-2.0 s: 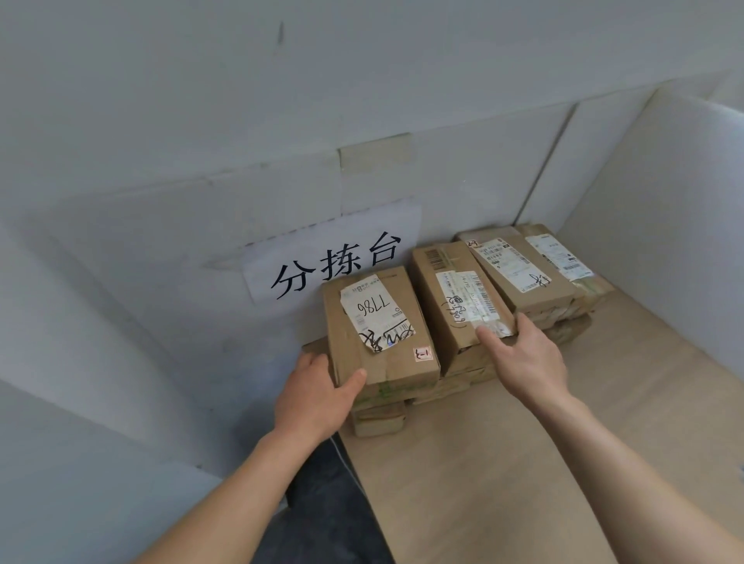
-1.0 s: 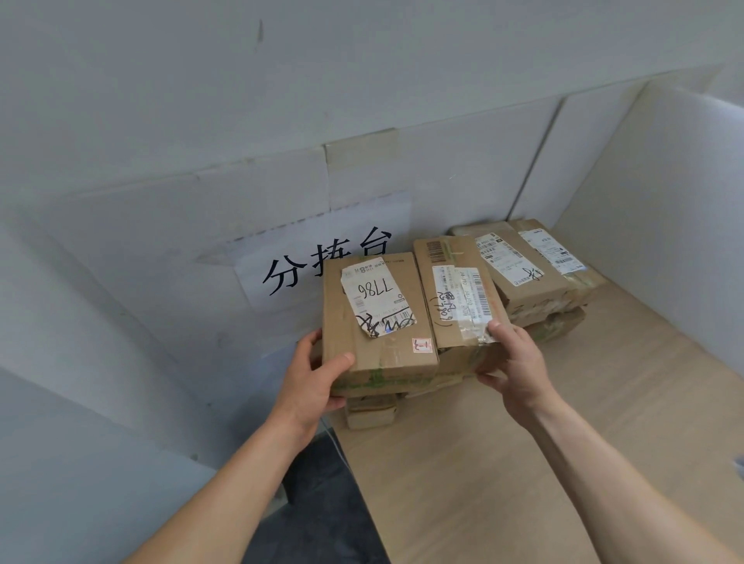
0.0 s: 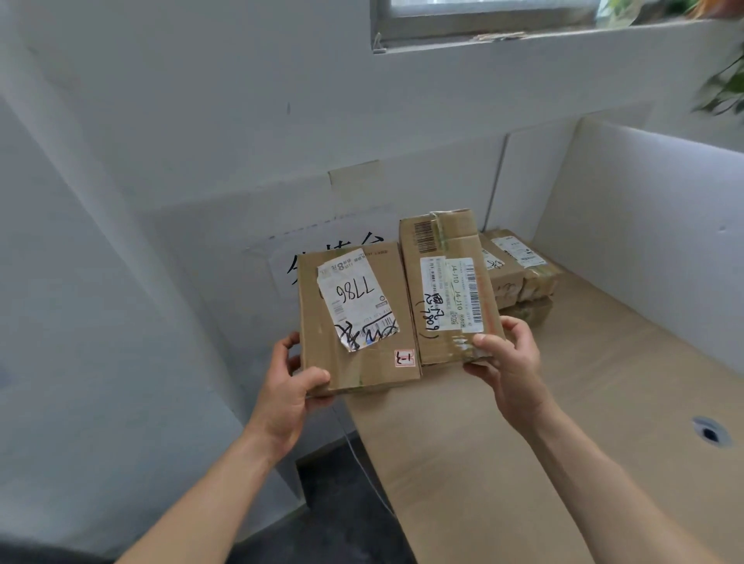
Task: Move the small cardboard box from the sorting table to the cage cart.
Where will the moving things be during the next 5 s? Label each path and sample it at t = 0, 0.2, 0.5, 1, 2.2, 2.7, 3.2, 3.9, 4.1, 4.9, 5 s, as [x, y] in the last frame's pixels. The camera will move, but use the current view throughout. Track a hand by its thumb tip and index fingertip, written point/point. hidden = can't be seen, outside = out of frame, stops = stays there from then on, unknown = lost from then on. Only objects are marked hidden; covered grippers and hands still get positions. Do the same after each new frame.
wide cardboard box with tilted 7786 label: [357, 317] [339, 339] [275, 383] [114, 464] hidden hidden hidden outside outside outside outside
taped oblong cardboard box with printed barcode: [450, 286] [443, 309] [421, 369] [336, 442] hidden hidden outside outside outside outside outside
left hand: [327, 377]/[314, 338] [300, 413]/[287, 363] [217, 489]/[208, 419] outside/[1, 557] unknown
right hand: [474, 340]/[483, 321] [476, 372]/[492, 346] [467, 428]/[494, 404] [413, 496]/[436, 448] unknown

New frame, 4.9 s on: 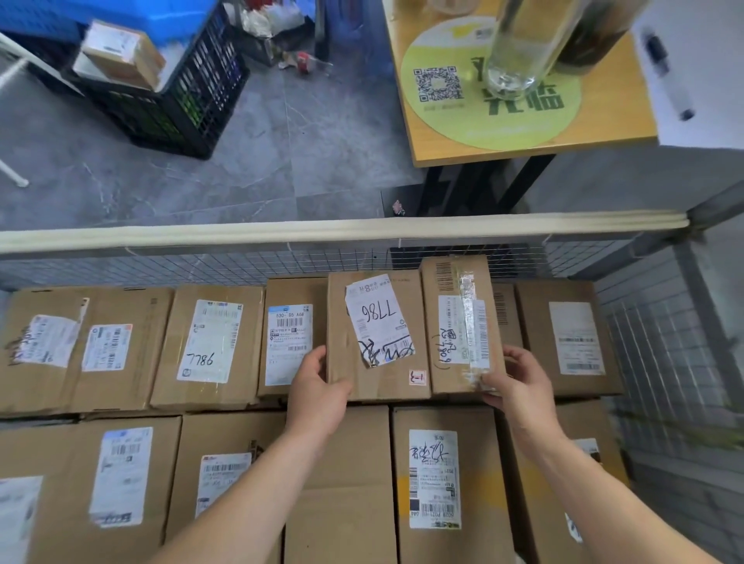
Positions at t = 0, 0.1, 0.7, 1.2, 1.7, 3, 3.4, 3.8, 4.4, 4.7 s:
wide cardboard box with tilted 7786 label: [377, 335] [377, 335] [381, 307] stops
left hand: [348, 380]/[327, 342] [347, 380]/[325, 344] [525, 403]/[492, 296] unknown
right hand: [479, 375]/[490, 351] [476, 375]/[491, 349] [674, 454]/[721, 387] unknown

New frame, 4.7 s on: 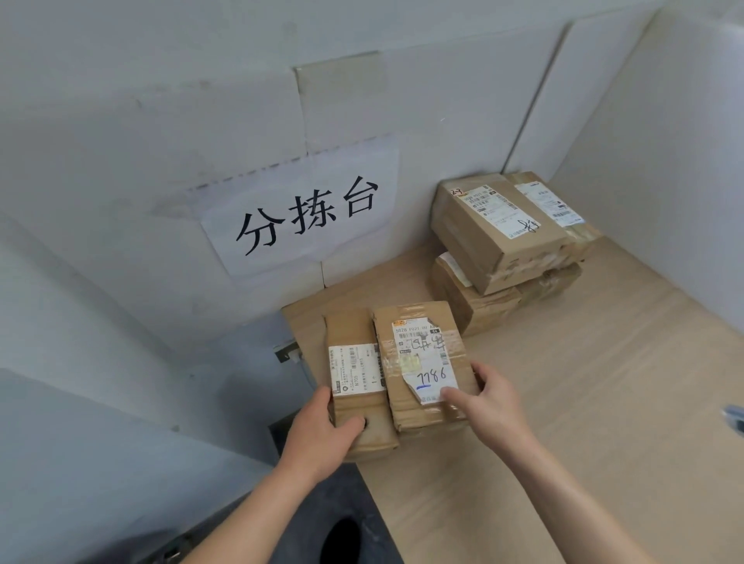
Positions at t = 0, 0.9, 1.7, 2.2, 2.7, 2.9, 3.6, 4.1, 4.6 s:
narrow cardboard box with a hole: [358, 379] [402, 426] [412, 443] outside outside hidden hidden hidden hidden
worn cardboard box with blue-underlined 7786 label: [424, 364] [486, 414] [566, 438] [433, 517] outside outside hidden hidden hidden
left hand: [361, 418]/[353, 391] [415, 485]/[398, 442] outside/[388, 471] outside unknown
right hand: [444, 398]/[447, 377] [532, 472]/[525, 418] outside/[620, 468] outside outside outside unknown

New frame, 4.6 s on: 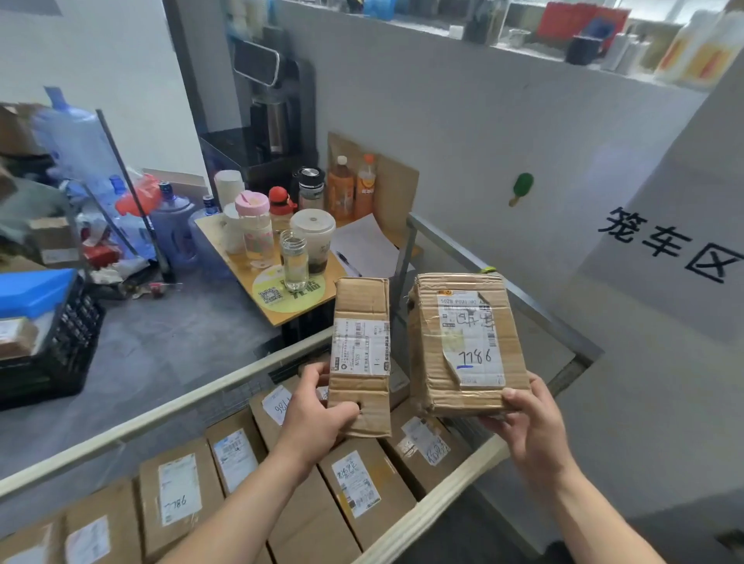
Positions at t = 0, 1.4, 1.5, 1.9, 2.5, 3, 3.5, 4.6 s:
narrow cardboard box with a hole: [360, 355] [361, 370] [363, 371] [370, 370] [372, 370] [372, 375] [363, 378] [367, 359]
worn cardboard box with blue-underlined 7786 label: [467, 343] [398, 359] stops
left hand: [357, 410]/[343, 369] [371, 398]/[354, 383] [372, 397]/[358, 384] [381, 394]/[365, 382] [383, 395]/[365, 383] [385, 398]/[369, 390] [381, 415]/[364, 396] [387, 388]/[373, 362]
right hand: [501, 390]/[501, 372] [414, 374]/[416, 366] [413, 371]/[415, 363] [414, 369]/[413, 363] [419, 389]/[419, 385] [402, 401]/[397, 395] [388, 401]/[386, 394] [405, 394]/[419, 369]

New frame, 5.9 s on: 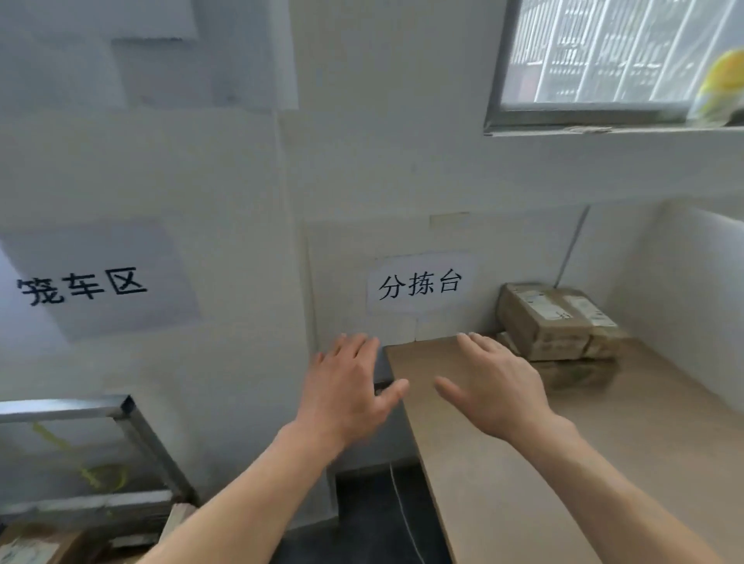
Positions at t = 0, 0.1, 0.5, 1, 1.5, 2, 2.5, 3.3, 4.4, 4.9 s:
cardboard box with red 2-3 sticker: [542, 319] [542, 319] [542, 319] [542, 319] [542, 319] [535, 315] [531, 318] [476, 354] [465, 355] [464, 354]
left hand: [406, 381]/[375, 344] [439, 377]/[405, 335] [526, 358]/[485, 326] [535, 320]/[515, 303] [535, 318]/[516, 324] [535, 309]/[527, 322] [520, 316]/[519, 312] [462, 350]/[455, 343] [454, 354]/[438, 345] [453, 352]/[439, 342]
right hand: [434, 372]/[457, 334] [466, 368]/[490, 334] [556, 365]/[583, 341] [569, 343]/[597, 341] [555, 316]/[575, 320] [548, 317]/[564, 319] [538, 326]/[552, 320] [485, 367]/[507, 355] [509, 364]/[540, 356] [498, 370]/[530, 367]

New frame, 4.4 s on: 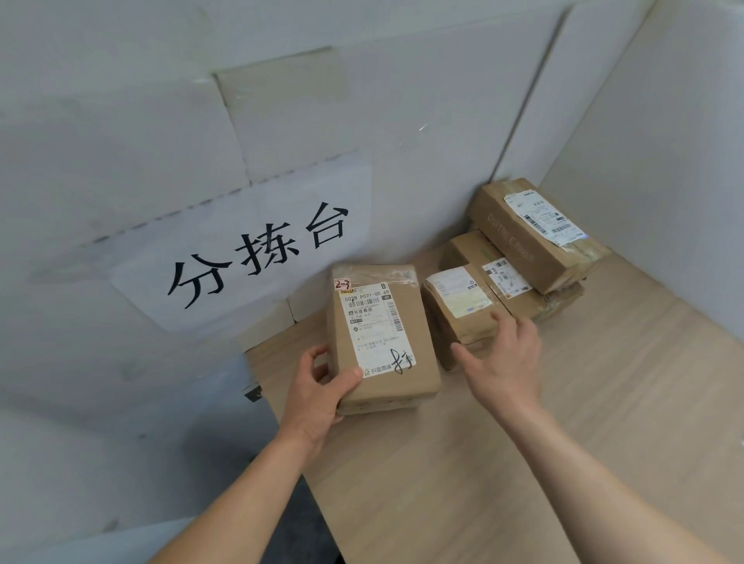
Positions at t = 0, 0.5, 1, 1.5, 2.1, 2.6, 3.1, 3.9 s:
cardboard box with red 2-3 sticker: [381, 337] [381, 337] [390, 349] [366, 390] outside hidden hidden hidden
small crumpled cardboard box with white and yellow label: [465, 306] [462, 319] [472, 338] [504, 375] outside hidden hidden hidden
left hand: [365, 369]/[335, 345] [363, 368]/[335, 340] [366, 394]/[338, 353] [335, 536]/[293, 445] unknown
right hand: [454, 346]/[494, 316] [438, 360]/[482, 336] [444, 390]/[480, 349] [467, 454]/[508, 386] outside unknown

